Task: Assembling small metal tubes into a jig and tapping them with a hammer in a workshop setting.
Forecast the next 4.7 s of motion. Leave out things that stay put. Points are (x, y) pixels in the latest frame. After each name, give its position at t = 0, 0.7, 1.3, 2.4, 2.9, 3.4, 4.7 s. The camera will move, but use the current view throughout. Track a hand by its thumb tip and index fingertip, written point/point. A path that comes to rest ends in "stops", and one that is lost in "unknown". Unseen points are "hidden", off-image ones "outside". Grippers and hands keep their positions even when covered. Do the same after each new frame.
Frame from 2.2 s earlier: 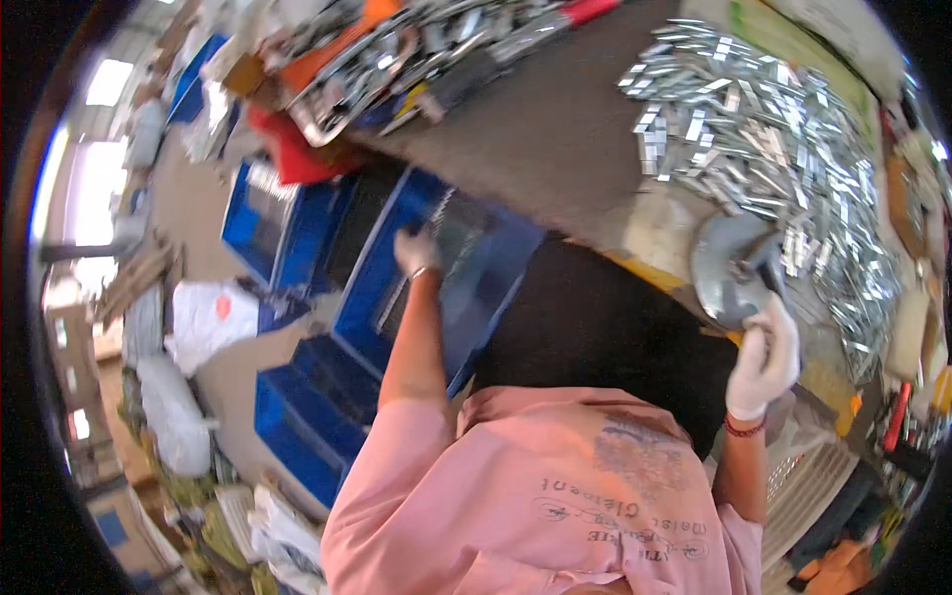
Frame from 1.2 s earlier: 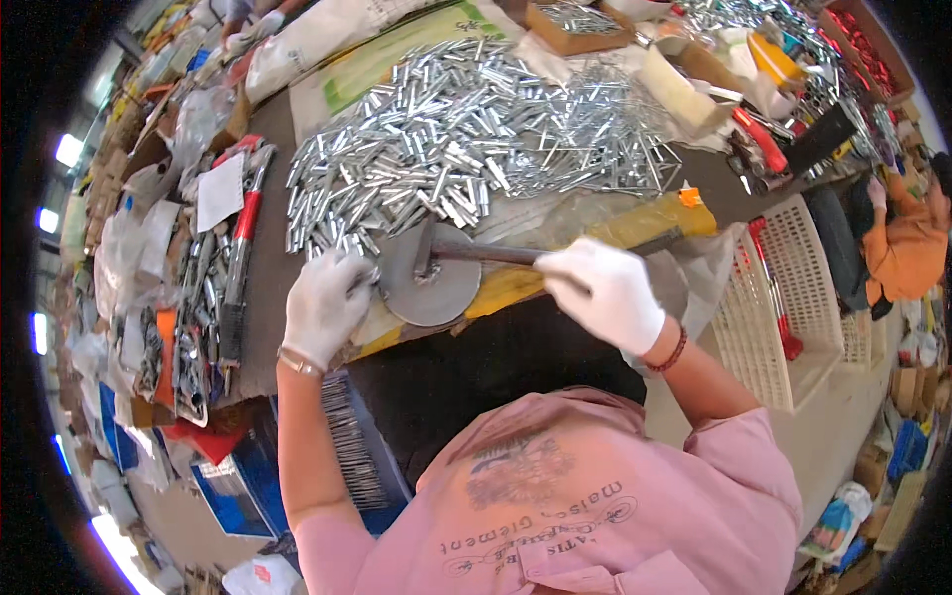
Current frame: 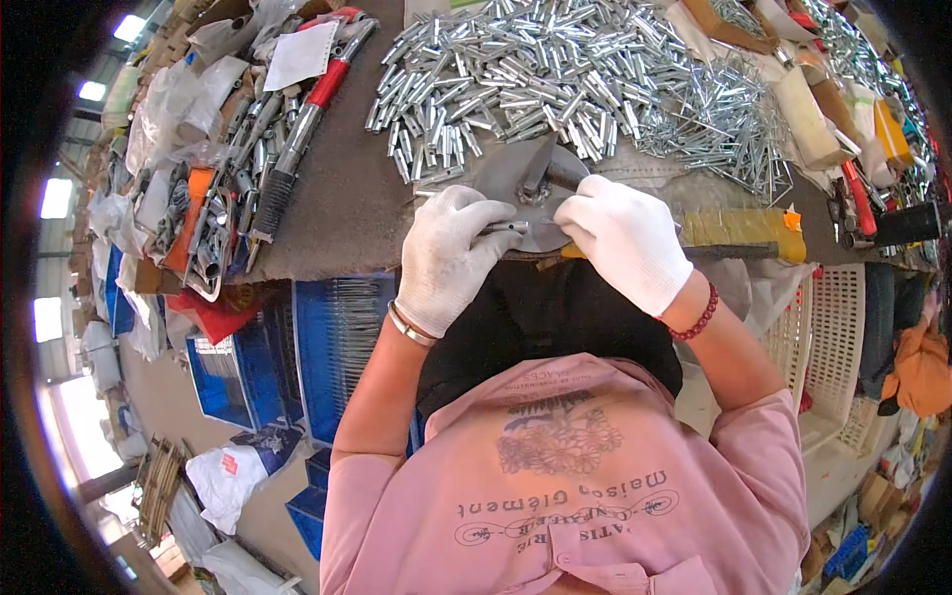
small hammer with dark handle: (562, 173) (562, 173) (562, 173) (562, 173) (562, 180) (573, 194) (588, 179)
short silver metal tube: (506, 226) (519, 229) (516, 234) (518, 221) (523, 244) (518, 222) (510, 234)
thin silver metal rod: (562, 225) (540, 228) (567, 225) (536, 219) (564, 239) (562, 218) (538, 279)
left hand: (507, 236)/(504, 224) (507, 239)/(508, 230) (510, 241)/(507, 232) (511, 230)/(509, 224) (525, 247)/(519, 243) (516, 236)/(511, 227) (512, 264)/(484, 218)
right hand: (572, 224)/(570, 224) (555, 224)/(553, 227) (648, 154)/(650, 156) (543, 218)/(541, 216) (594, 228)/(584, 197) (616, 243)/(583, 200) (546, 310)/(543, 293)

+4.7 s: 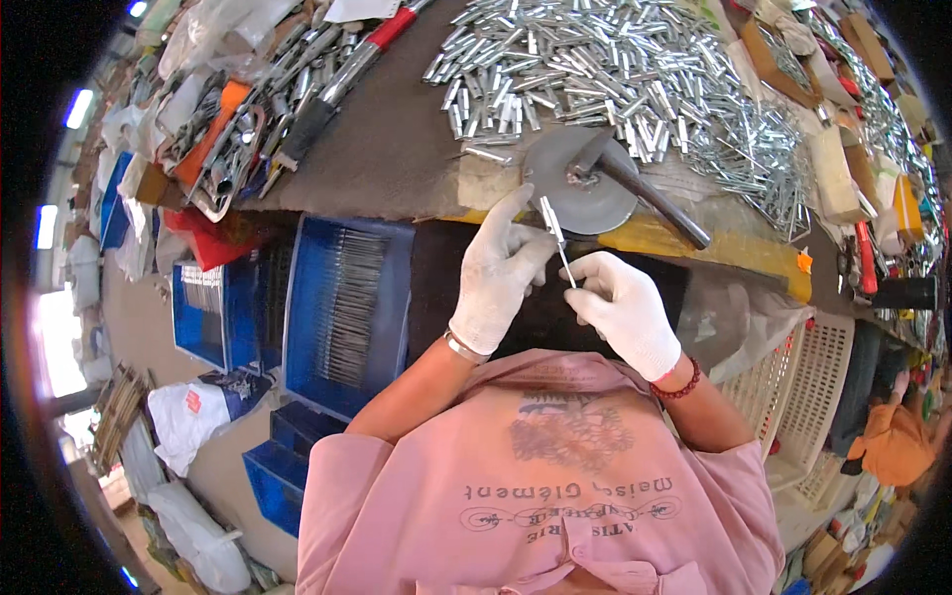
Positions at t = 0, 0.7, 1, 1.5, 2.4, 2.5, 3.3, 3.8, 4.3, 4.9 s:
short silver metal tube: (549, 216) (341, 285) (348, 267) hidden hidden hidden hidden hidden hidden hidden
thin silver metal rod: (567, 265) (365, 292) hidden hidden hidden hidden hidden hidden hidden hidden
short silver metal tube: hidden hidden hidden hidden (491, 158) (488, 155) (469, 150) (466, 140) (459, 148) (537, 207)
thin silver metal rod: hidden hidden hidden hidden hidden hidden hidden hidden (747, 202) (594, 212)
left hand: (547, 244)/(525, 195) (350, 282)/(335, 283) (361, 267)/(345, 270) (358, 195)/(350, 184) (501, 163)/(486, 155) (496, 160)/(482, 153) (479, 153)/(468, 146) (477, 145)/(468, 133) (462, 151)/(461, 140) (529, 217)/(531, 197)
right hand: (568, 297)/(567, 280) (634, 220)/(629, 179) (648, 228)/(642, 188) (613, 225)/(606, 198) (604, 234)/(606, 219) (603, 234)/(606, 217) (604, 248)/(603, 234) (760, 218)/(763, 216) (748, 212)/(751, 205) (616, 218)/(617, 221)

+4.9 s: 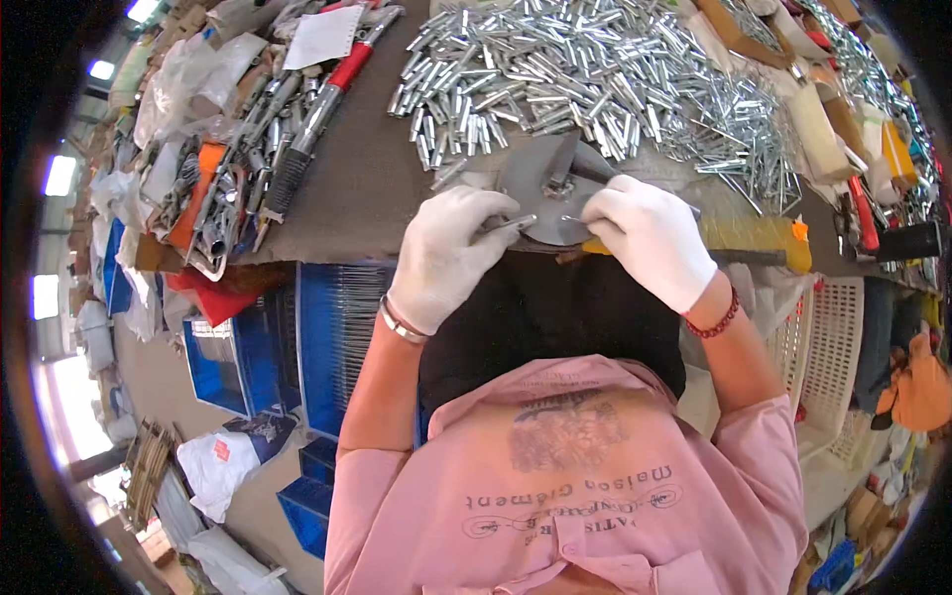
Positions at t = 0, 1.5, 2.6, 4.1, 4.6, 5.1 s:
small hammer with dark handle: (589, 170) (589, 170) (589, 170) (607, 192) (612, 182) (612, 182)
short silver metal tube: (516, 223) (540, 229) stops
thin silver metal rod: (574, 219) (589, 224) (561, 224) (592, 221) (590, 227) (565, 273)
left hand: (510, 234)/(509, 215) (534, 237)/(530, 228) (536, 236)/(535, 228) (533, 238)/(532, 225) (536, 238)/(533, 225) (541, 258)/(520, 208)
right hand: (596, 221)/(598, 223) (674, 157)/(676, 163) (572, 225)/(567, 216) (639, 237)/(623, 190) (609, 232)/(621, 220) (573, 301)/(566, 287)

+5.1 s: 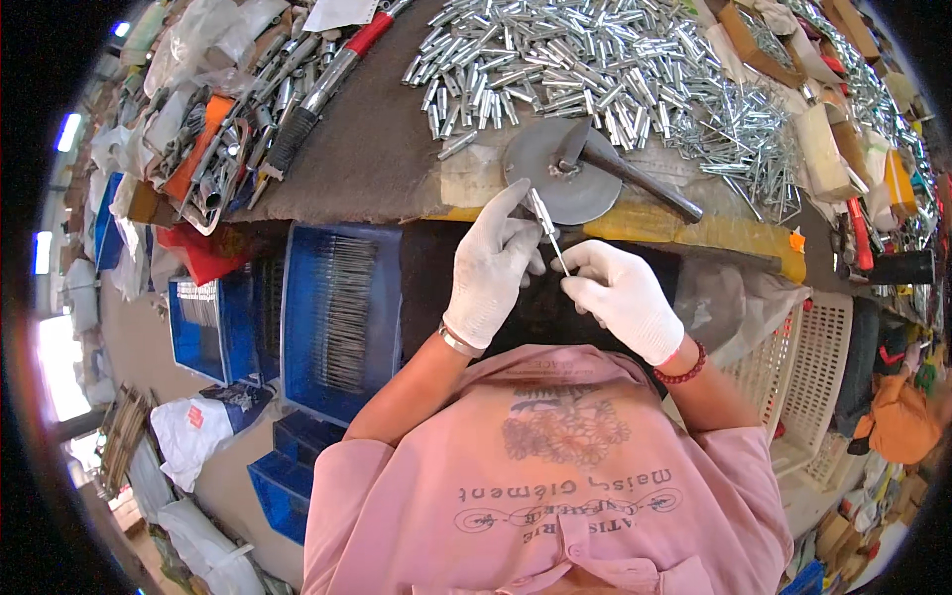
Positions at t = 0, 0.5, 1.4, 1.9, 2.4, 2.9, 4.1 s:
short silver metal tube: (540, 210) (355, 261) hidden hidden hidden hidden hidden
thin silver metal rod: (561, 257) (396, 286) hidden hidden hidden hidden hidden
left hand: (538, 240)/(521, 190) (365, 267)/(348, 261) (290, 251)/(282, 247) (412, 127)/(375, 93) (450, 151)/(412, 108) (447, 153)/(402, 109) (453, 168)/(431, 126)
right hand: (566, 287)/(560, 272) (640, 200)/(631, 168) (603, 222)/(597, 205) (580, 224)/(581, 205) stops

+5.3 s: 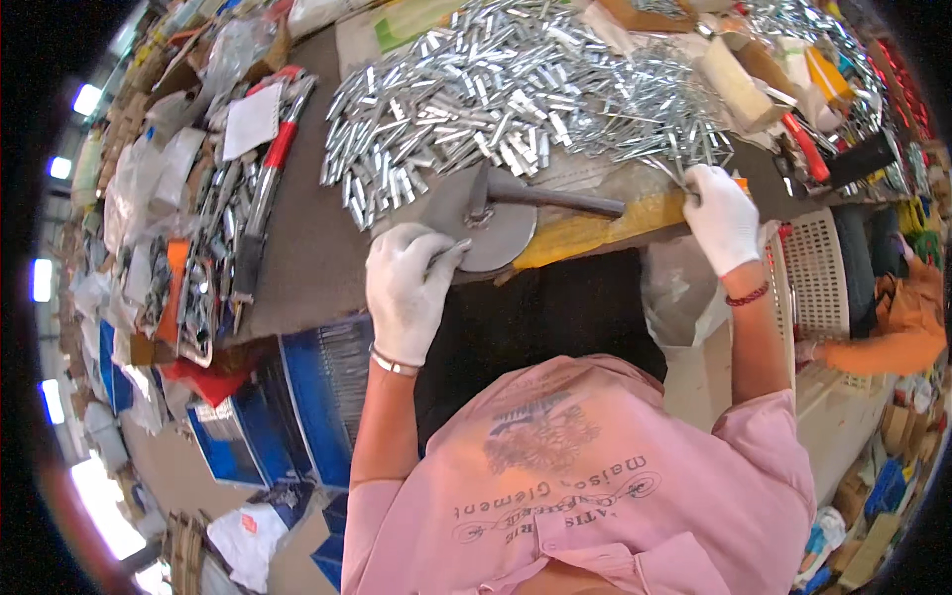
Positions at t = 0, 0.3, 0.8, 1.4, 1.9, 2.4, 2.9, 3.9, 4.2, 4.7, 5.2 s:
small hammer with dark handle: (535, 196) (535, 196) (535, 196) (535, 196) (535, 196) (535, 196) (535, 196) (535, 196) (535, 196) (518, 202) (493, 221)
thin silver metal rod: hidden hidden (679, 166) (500, 246) (488, 247) (507, 242) (510, 242) (481, 248) (492, 245) (515, 240) (519, 240)
left hand: (458, 255)/(447, 253) (460, 260)/(455, 247) (465, 256)/(457, 249) stops
right hand: (693, 195)/(692, 183) (717, 180)/(704, 172) (686, 153)/(674, 136) (516, 240)/(513, 239) (502, 239)/(505, 241) (537, 210)/(533, 201) (603, 154)/(604, 155) (486, 231)/(442, 210) (468, 249)/(426, 232) (559, 217)/(532, 185) (556, 241)/(506, 214)

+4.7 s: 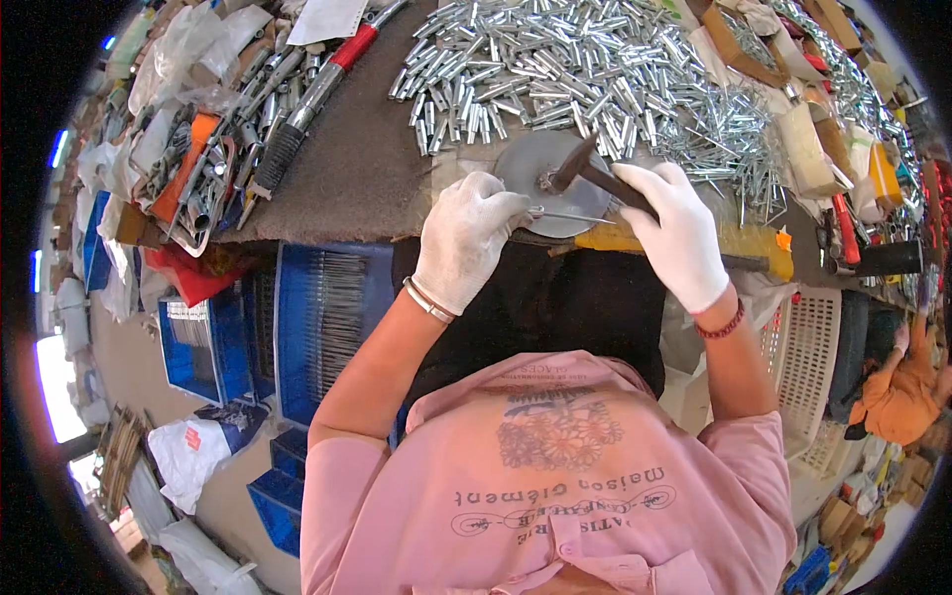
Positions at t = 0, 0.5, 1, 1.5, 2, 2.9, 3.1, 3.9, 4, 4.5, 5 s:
thin silver metal rod: (577, 217) (583, 219) (577, 217) (574, 219) (575, 214) (556, 205) (549, 205) (565, 210) (566, 211) (576, 214) (575, 215)
left hand: (520, 226)/(520, 214) (523, 226)/(522, 213) (520, 221)/(525, 207) (524, 218)/(538, 200) (518, 219)/(518, 207) stops
right hand: (630, 210)/(617, 170) (634, 231)/(606, 186) (617, 202)/(602, 161) (604, 230)/(609, 221) (610, 215)/(613, 214) (559, 238)/(559, 226) (543, 246)/(539, 235) (547, 206)/(548, 203) (546, 205)/(548, 200) (618, 208)/(611, 173) (610, 221)/(590, 176)

